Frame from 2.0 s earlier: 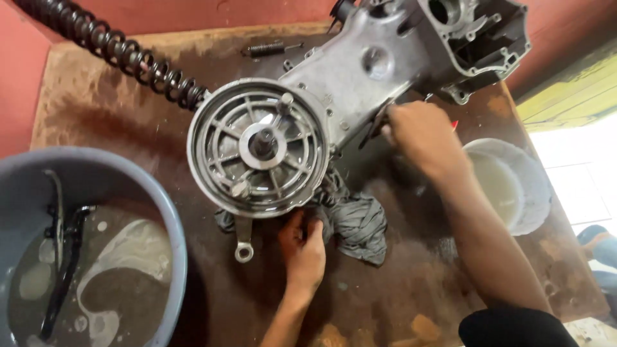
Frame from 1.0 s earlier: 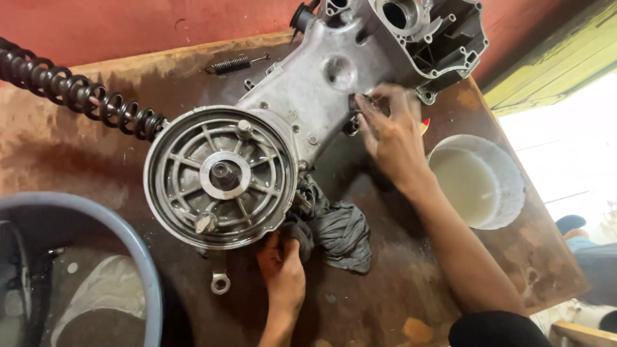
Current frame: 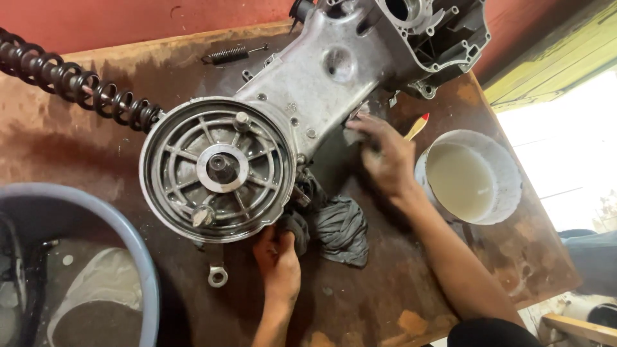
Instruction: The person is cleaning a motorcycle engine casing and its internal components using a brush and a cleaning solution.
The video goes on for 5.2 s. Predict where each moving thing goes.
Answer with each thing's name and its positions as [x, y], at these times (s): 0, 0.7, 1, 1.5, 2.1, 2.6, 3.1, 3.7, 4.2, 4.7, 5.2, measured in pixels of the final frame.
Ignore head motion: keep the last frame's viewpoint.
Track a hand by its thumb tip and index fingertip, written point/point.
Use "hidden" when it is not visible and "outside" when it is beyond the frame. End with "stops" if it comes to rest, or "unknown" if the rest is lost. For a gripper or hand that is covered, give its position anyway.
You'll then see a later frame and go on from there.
small dark folded sandpaper: [355, 125] [352, 123] [359, 119] [427, 96] [462, 145] [448, 180] [494, 70] [456, 76] [459, 71] [453, 76] [439, 86]
left hand: [292, 229]/[295, 224] [289, 231]/[290, 215] [291, 231]/[286, 209] [288, 232]/[283, 210] [288, 229]/[283, 212] [286, 229]/[280, 209] [288, 230]/[283, 210] [289, 231]/[282, 211] [283, 230]/[276, 214] [282, 231]/[268, 212] [279, 229]/[271, 214]
right hand: [365, 142]/[358, 122] [355, 126]/[360, 111] [367, 124]/[364, 116] [420, 96]/[428, 92] [465, 143]/[472, 139] [460, 189]/[451, 180] [475, 64]/[483, 67] [443, 87]/[447, 90] [442, 93]/[454, 96] [451, 114]/[448, 90] [445, 112]/[449, 96]

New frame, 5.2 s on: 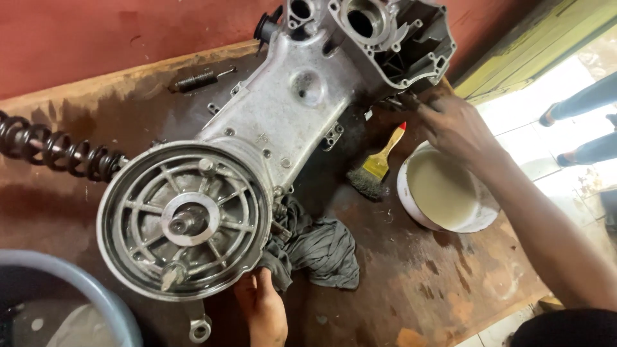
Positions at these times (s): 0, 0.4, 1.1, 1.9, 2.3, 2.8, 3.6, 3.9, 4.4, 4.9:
small dark folded sandpaper: [413, 100] [407, 105] [396, 117] [416, 105] [429, 97] [427, 89] [417, 110] [416, 113] [425, 112] [422, 125]
grey rag: [320, 250] [322, 249] [321, 251] [319, 251] [315, 253] [315, 260] [312, 261] [313, 265] stops
left hand: [263, 263]/[253, 248] [269, 262]/[258, 244] [265, 264]/[246, 245] [262, 269]/[241, 251] [261, 263]/[258, 250] [261, 266]/[258, 248] [257, 265]/[258, 251] [262, 266]/[266, 262] [260, 267]/[262, 255] [265, 267]/[264, 252]
right hand: [421, 126]/[423, 110] [422, 130]/[420, 116] [420, 124]/[403, 118] [431, 120]/[422, 108] [447, 111]/[441, 93] [412, 96]/[436, 72] [414, 114]/[412, 119] [416, 117]/[419, 118] [421, 110]/[430, 117] [416, 116]/[421, 125]

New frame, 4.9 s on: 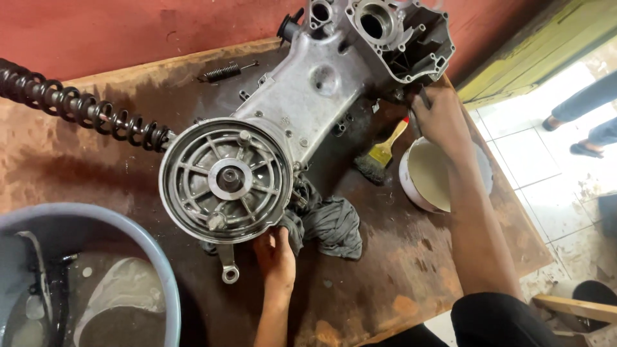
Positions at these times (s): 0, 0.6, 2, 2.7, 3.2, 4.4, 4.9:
small dark folded sandpaper: [420, 106] [421, 94] [374, 103] [379, 101] [430, 102] [430, 56] [416, 61]
left hand: [283, 226]/[281, 214] [279, 224]/[270, 208] [286, 224]/[275, 209] [286, 223]/[282, 210] [283, 226]/[277, 208] [288, 225]/[291, 228] [282, 227]/[274, 211]
right hand: [415, 97]/[420, 106] [416, 100]/[420, 106] [373, 111]/[384, 92] [382, 102]/[381, 85] [418, 103]/[425, 91] [430, 73]/[433, 60] [430, 72]/[419, 61]

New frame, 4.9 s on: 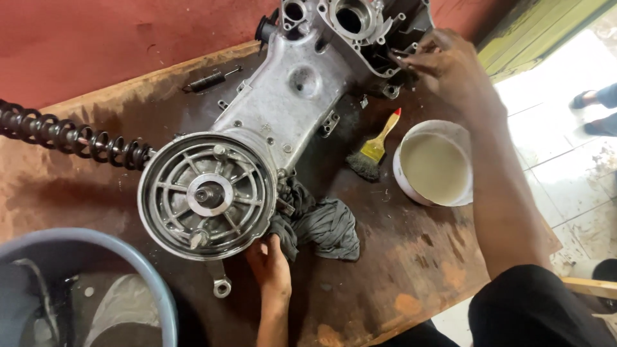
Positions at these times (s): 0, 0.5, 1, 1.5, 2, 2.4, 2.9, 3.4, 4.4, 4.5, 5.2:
silver engine casing with shock absorber: [269, 126] [268, 125] [270, 130] [270, 128] [270, 131] [272, 130] [258, 132] [272, 132] [278, 117] [281, 112] [279, 118]
small dark folded sandpaper: [401, 61] [399, 65] [405, 71] [433, 180] [449, 162] [453, 67] [379, 50] [374, 80] [388, 105] [389, 101] [386, 122]
grey rag: [323, 227] [322, 228] [324, 231] [324, 229] [322, 233] [321, 232] [316, 232] [320, 234] [304, 221] [303, 214] [305, 209]
left hand: [274, 233]/[266, 218] [274, 231]/[275, 226] [278, 233]/[277, 227] [276, 235]/[268, 220] [273, 240]/[263, 224] [273, 237]/[264, 219] [267, 246]/[246, 233] [225, 247]/[191, 258] [197, 215]/[164, 219] [200, 214]/[166, 222] [187, 205]/[158, 213]
right hand: [416, 71]/[403, 60] [410, 73]/[403, 62] [414, 77]/[409, 62] [430, 179]/[433, 183] [443, 170]/[454, 161] [439, 63]/[459, 71] [373, 60]/[378, 56] [359, 85]/[380, 87] [375, 110]/[391, 116] [375, 108]/[391, 116] [375, 125]/[387, 133]

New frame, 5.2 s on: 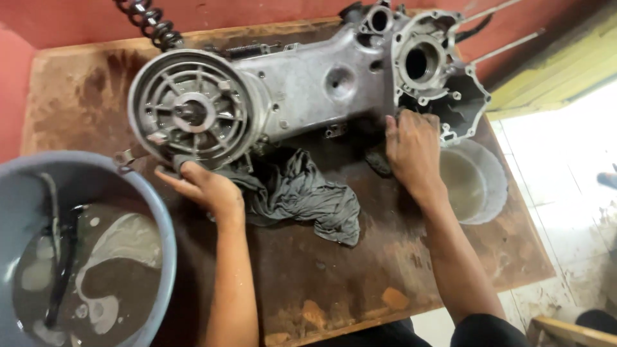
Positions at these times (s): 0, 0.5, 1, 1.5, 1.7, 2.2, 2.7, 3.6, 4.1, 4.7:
silver engine casing with shock absorber: [292, 94] [304, 103] [296, 96] [294, 98] [296, 101] [297, 101] [301, 100] stops
small dark folded sandpaper: [399, 116] [403, 138] [417, 131] [410, 113] [407, 123] [408, 107] [419, 101] [460, 199] [529, 123] [497, 106]
grey rag: [304, 196] [308, 196] [310, 195] [310, 194] [313, 195] [314, 191] [316, 194] [318, 194] [319, 190] [322, 189]
left hand: [188, 165]/[160, 169] [181, 162]/[157, 164] [188, 167]/[156, 156] [188, 171]/[158, 163] [193, 171]/[159, 158] [192, 170]/[163, 158] [197, 171]/[167, 158] [198, 168]/[170, 153] [200, 168]/[168, 153] [198, 168]/[173, 152]
right hand: [388, 117]/[399, 128] [391, 138]/[402, 146] [417, 134]/[425, 139] [410, 120]/[414, 125] [403, 126]/[411, 138] [410, 111]/[415, 128] [423, 102]/[421, 107] [456, 203]/[459, 193] [505, 111]/[503, 97] [500, 100]/[493, 89]

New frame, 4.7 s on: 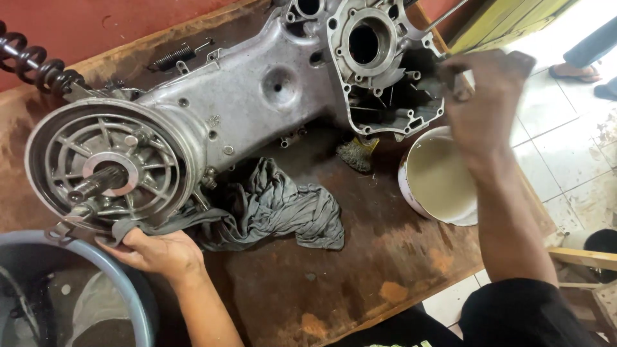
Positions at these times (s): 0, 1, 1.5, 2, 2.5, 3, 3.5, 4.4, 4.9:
silver engine casing with shock absorber: [233, 111] [232, 116] [232, 114] [232, 120] [226, 110] [230, 115] [225, 114] [210, 119] [205, 125]
small dark folded sandpaper: [451, 82] [416, 91] [429, 86] [427, 102] [410, 81] [412, 86] [355, 71] [158, 135] [160, 154]
grey rag: [280, 207] [275, 216] [276, 213] [280, 217] [272, 212] [270, 213] [268, 217] [241, 240] [239, 242]
left hand: [121, 227]/[86, 216] [123, 229]/[89, 215] [122, 225]/[85, 212] [117, 233]/[89, 210] [103, 228]/[73, 213] [122, 230]/[76, 218] [122, 231]/[79, 215] [122, 234]/[100, 221] [123, 238]/[98, 223]
right hand: [453, 75]/[442, 63] [408, 104]/[413, 93] [430, 87]/[433, 81] [422, 97]/[423, 93] [412, 97]/[418, 94] [410, 95]/[414, 93] [354, 66]/[358, 55] [181, 162]/[158, 133] [190, 168]/[151, 149]

